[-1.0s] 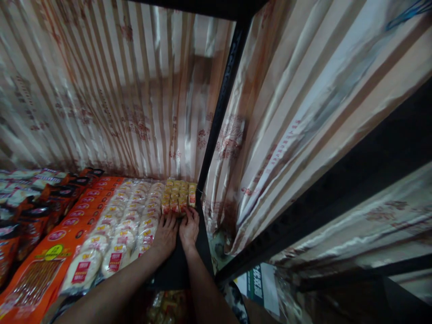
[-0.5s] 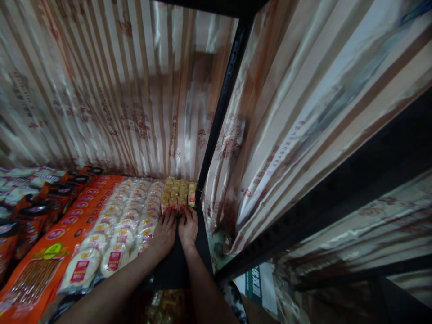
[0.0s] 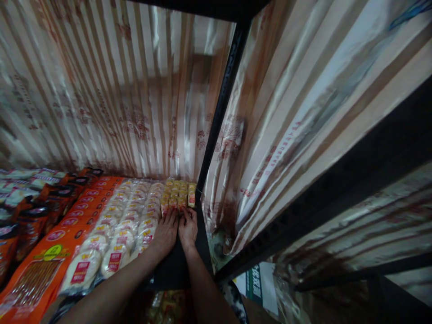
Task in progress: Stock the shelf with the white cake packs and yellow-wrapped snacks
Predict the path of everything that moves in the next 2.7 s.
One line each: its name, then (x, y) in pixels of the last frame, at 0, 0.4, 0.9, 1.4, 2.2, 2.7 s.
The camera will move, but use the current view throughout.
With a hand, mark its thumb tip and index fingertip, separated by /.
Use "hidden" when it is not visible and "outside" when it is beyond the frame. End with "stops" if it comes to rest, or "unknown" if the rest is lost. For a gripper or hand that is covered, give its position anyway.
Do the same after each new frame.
left hand: (174, 226)/(180, 216) (180, 224)/(186, 212) (177, 225)/(185, 213) (178, 226)/(186, 212) (178, 225)/(186, 214) (178, 223)/(187, 211)
right hand: (185, 219)/(181, 208) (189, 219)/(184, 211) (193, 208)/(196, 202) (189, 199)/(192, 192) (191, 193)/(194, 188) (192, 198)/(196, 194)

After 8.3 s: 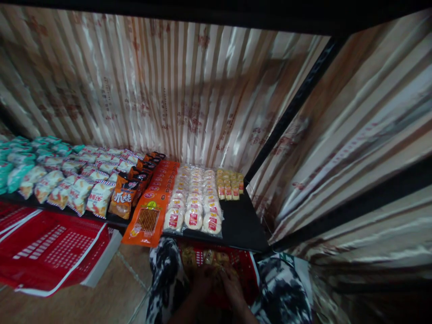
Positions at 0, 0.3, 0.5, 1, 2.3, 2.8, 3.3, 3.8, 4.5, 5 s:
small yellow-wrapped snack with red label: hidden hidden hidden (217, 272) (237, 265) (235, 259) (241, 256) (243, 230) (247, 212) (249, 199)
left hand: (220, 271)/(217, 271) (219, 271)/(217, 273) (219, 274)/(218, 274) (224, 278)/(220, 270) (240, 257)/(236, 268) (237, 245)/(240, 263) (246, 253)/(241, 260) (248, 238)/(241, 236) (248, 221)/(246, 217) unknown
right hand: (220, 268)/(215, 269) (220, 266)/(217, 271) (222, 267)/(219, 269) (226, 265)/(222, 262) (245, 253)/(238, 261) (247, 254)/(239, 252) (246, 242)/(240, 242) (245, 243)/(244, 236) (248, 223)/(248, 214) (249, 205)/(251, 201)

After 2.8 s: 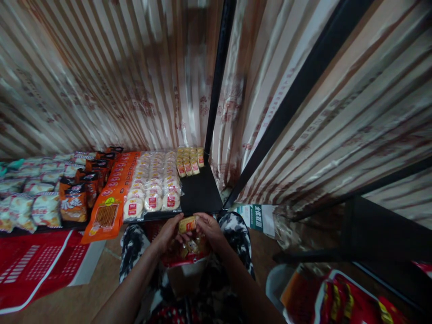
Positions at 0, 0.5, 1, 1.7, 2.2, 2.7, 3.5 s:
small yellow-wrapped snack with red label: (187, 224) (191, 221) (194, 198) (201, 181) (206, 169) (205, 162) (203, 163)
left hand: (185, 213)/(193, 226) (191, 217)/(191, 224) (194, 204)/(193, 204) (200, 190)/(201, 186) unknown
right hand: (195, 217)/(193, 217) (195, 208)/(195, 209) (195, 209)/(197, 203) (202, 191)/(203, 183) (206, 174)/(209, 171) (205, 167)/(209, 164) (205, 170)/(204, 167)

